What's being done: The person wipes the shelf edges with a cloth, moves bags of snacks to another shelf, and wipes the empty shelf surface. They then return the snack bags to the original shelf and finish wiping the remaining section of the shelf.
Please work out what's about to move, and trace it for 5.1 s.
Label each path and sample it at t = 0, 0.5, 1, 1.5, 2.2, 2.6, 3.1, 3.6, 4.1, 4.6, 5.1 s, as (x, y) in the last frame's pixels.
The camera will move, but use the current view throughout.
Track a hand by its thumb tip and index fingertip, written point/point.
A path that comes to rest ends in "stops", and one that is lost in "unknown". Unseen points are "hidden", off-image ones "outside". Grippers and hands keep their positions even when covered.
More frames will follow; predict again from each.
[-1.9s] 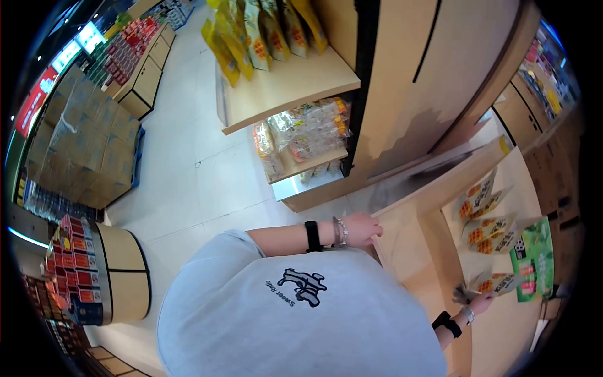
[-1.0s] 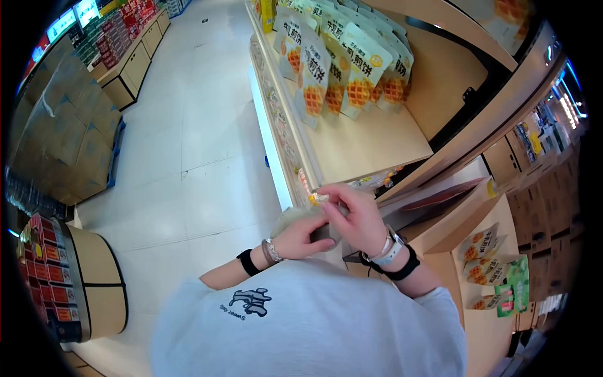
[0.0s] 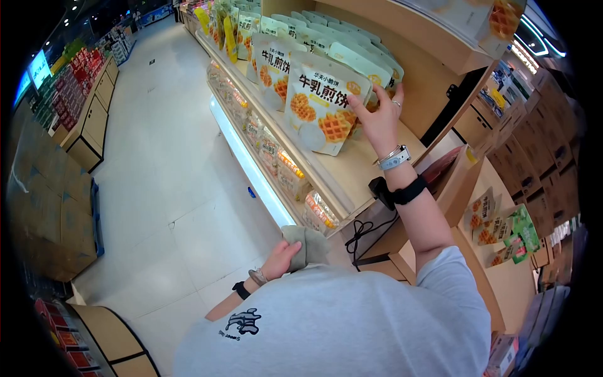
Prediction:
grey cleaning cloth: (305, 246) (303, 246) (296, 248) (296, 250) (294, 251) (339, 250) (406, 250) (438, 256) (438, 255) (427, 247) (392, 239)
bunch of waffle snack bags: (330, 99) (330, 104) (329, 101) (338, 102) (399, 125) (463, 217) (525, 283) (518, 280) (512, 263) stops
waffle snack bag: hidden hidden hidden hidden hidden hidden hidden hidden (522, 283) (520, 287) (512, 301)
left hand: (297, 243)/(306, 237) (295, 241)/(304, 237) (289, 243)/(298, 239) (289, 244)/(298, 241) (287, 245)/(296, 246) (339, 250)/(341, 253) (408, 250)/(401, 257) (438, 249)/(437, 250) (439, 250)/(437, 251) (427, 250)/(420, 256) (396, 244)/(386, 251)
right hand: (350, 100)/(371, 85) (354, 96)/(369, 96) (359, 86)/(369, 87) (368, 80)/(374, 87) (435, 105)/(440, 100) (498, 209)/(498, 204) (537, 294)/(534, 302) (526, 286)/(523, 292) (514, 268)/(516, 271) (517, 268)/(521, 272) (518, 275)/(521, 277)

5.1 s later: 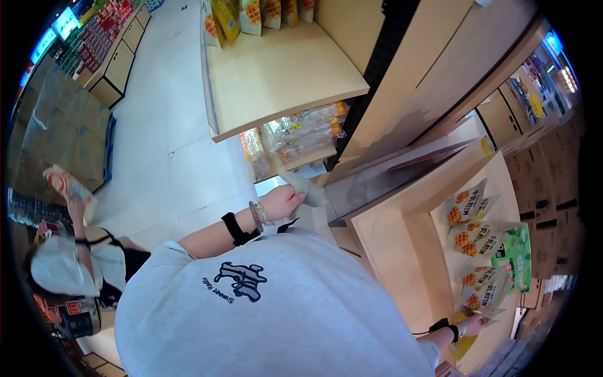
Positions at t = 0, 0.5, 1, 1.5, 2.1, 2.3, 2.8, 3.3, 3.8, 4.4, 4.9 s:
grey cleaning cloth: (303, 189) (318, 207) (350, 214) (336, 198) (226, 192) (194, 183) (162, 151) (177, 145) (180, 145) (178, 153) (198, 161)
waffle snack bag: (463, 344) (426, 320) (410, 310) stops
bunch of waffle snack bags: (250, 16) (250, 16) (250, 16) (250, 16) (250, 16) (250, 16) (245, 10) (280, 16) (286, 16) (270, 18) (250, 61)
left hand: (304, 196)/(295, 201) (315, 203)/(316, 202) (349, 215)/(348, 210) (329, 206)/(328, 201) (217, 195)/(221, 194) (184, 181)/(187, 182) (156, 150)/(162, 149) (171, 143)/(179, 141) (174, 141)/(182, 140) (173, 150)/(180, 148) (192, 156)/(199, 158)
right hand: (487, 314)/(490, 317) (441, 333)/(441, 330) (399, 323)/(396, 327) (409, 248)/(413, 240) (217, 24)/outside (194, 9)/outside outside outside outside outside (258, 15)/(251, 2)

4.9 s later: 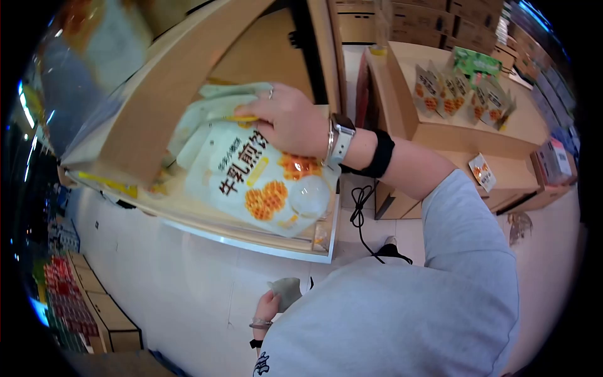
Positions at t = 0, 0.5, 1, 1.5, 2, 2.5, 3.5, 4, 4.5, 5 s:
grey cleaning cloth: (285, 292) (335, 259) (352, 243) (349, 238) (346, 243) (368, 247) (368, 236) (387, 236) (424, 223) (417, 223)
bunch of waffle snack bags: (259, 174) (417, 170) (454, 161) (445, 162) stops
waffle snack bag: hidden hidden hidden hidden (438, 217) (417, 228) (439, 235) (449, 232) (509, 179) (488, 170)
left hand: (279, 295)/(283, 290) (332, 266)/(326, 268) (351, 251)/(345, 255) (349, 247)/(342, 252) (344, 253)/(337, 257) (364, 250)/(361, 252) (367, 236)/(366, 237) (386, 232)/(383, 233) (422, 219)/(417, 221) (414, 223)/(412, 225)
right hand: (258, 121)/(243, 116) (449, 138)/(446, 132) (460, 158)/(461, 157) (452, 160)/(456, 155) (462, 159)/(466, 153) (455, 268)/(457, 266) (425, 236)/(429, 234) (442, 235)/(447, 237) (500, 193)/(506, 190) (475, 193)/(478, 188)

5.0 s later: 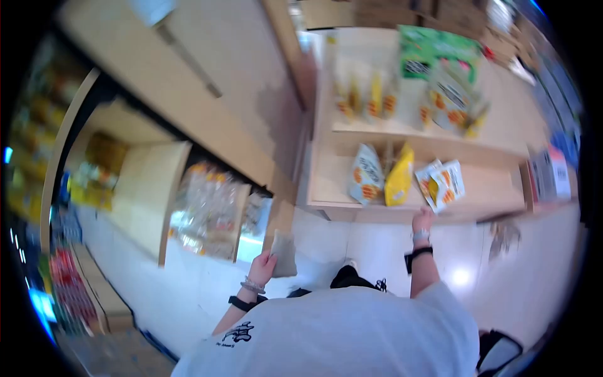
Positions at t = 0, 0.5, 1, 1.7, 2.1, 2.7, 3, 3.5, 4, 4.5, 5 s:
grey cleaning cloth: (283, 254) (176, 292) (148, 304) (113, 242) (98, 229) (97, 209) (106, 189) (106, 180) hidden hidden hidden
bunch of waffle snack bags: (106, 164) (106, 164) (106, 164) (106, 164) (106, 164) (107, 174) (111, 164) (108, 158) (110, 163) (130, 204) (297, 256)
left hand: (275, 255)/(278, 256) (170, 311)/(167, 296) (161, 327)/(158, 317) (154, 303)/(153, 295) (122, 269)/(122, 262) (92, 216)/(93, 209) (91, 214)/(90, 206) (94, 218)/(92, 208) (89, 231)/(85, 225) (106, 238)/(103, 232) (124, 270)/(121, 266)
right hand: (416, 214)/(422, 208) (191, 304)/(183, 283) (145, 301)/(133, 290) (101, 228)/(102, 228) (82, 206)/(80, 203) (83, 195)/(84, 177) (88, 169)/(92, 157) (89, 160)/(93, 154) (74, 174)/(76, 166) (77, 208)/(76, 200) (217, 302)/(240, 305)

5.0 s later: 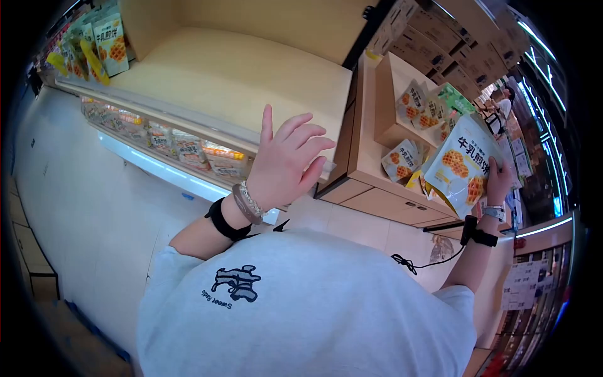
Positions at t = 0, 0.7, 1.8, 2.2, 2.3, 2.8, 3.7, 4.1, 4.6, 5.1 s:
grey cleaning cloth: hidden (447, 250) hidden hidden hidden (278, 323) (164, 207) (137, 157) (139, 139) (186, 136)
bunch of waffle snack bags: (464, 165) (443, 226) (453, 185) stops
left hand: (316, 157)/(326, 148) (345, 209)/(347, 207) (397, 204)/(390, 202) (392, 216)/(385, 212) (379, 234)/(372, 228) (293, 316)/(279, 312) (175, 225)/(169, 212) (134, 153)/(138, 150) (132, 165)/(132, 155) (121, 142)/(126, 134)
right hand: (493, 158)/(495, 160) (466, 222)/(467, 225) (458, 187)/(462, 188) (440, 188)/(445, 189) (413, 186)/(417, 181) (288, 313)/(287, 310) (159, 198)/(160, 200) (143, 155)/(141, 155) (140, 155)/(148, 139) (191, 117)/(199, 117)

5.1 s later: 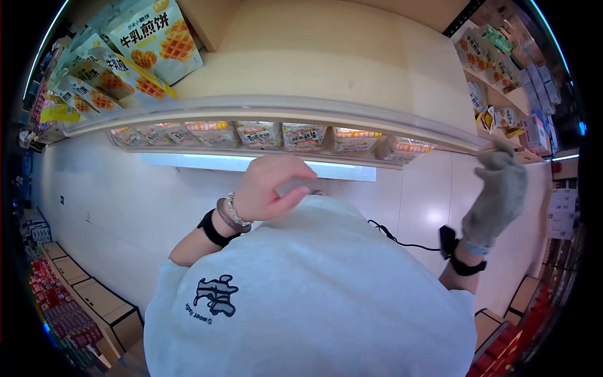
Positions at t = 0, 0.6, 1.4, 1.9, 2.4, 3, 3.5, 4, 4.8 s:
grey cleaning cloth: (497, 193) (404, 64) (374, 67) (379, 59) (372, 64) (368, 68) (369, 65) (430, 54) (405, 84)
left hand: (305, 191)/(308, 176) (269, 196)/(271, 185) (276, 203)/(275, 194) (278, 203)/(278, 195) unknown
right hand: (485, 168)/(481, 163) (382, 70)/(373, 65) (344, 65)/(339, 64) (345, 53)/(339, 55) (345, 59)/(340, 63) (347, 60)/(341, 64) (343, 55)/(339, 58) (423, 51)/(421, 48) (411, 96)/(389, 81)

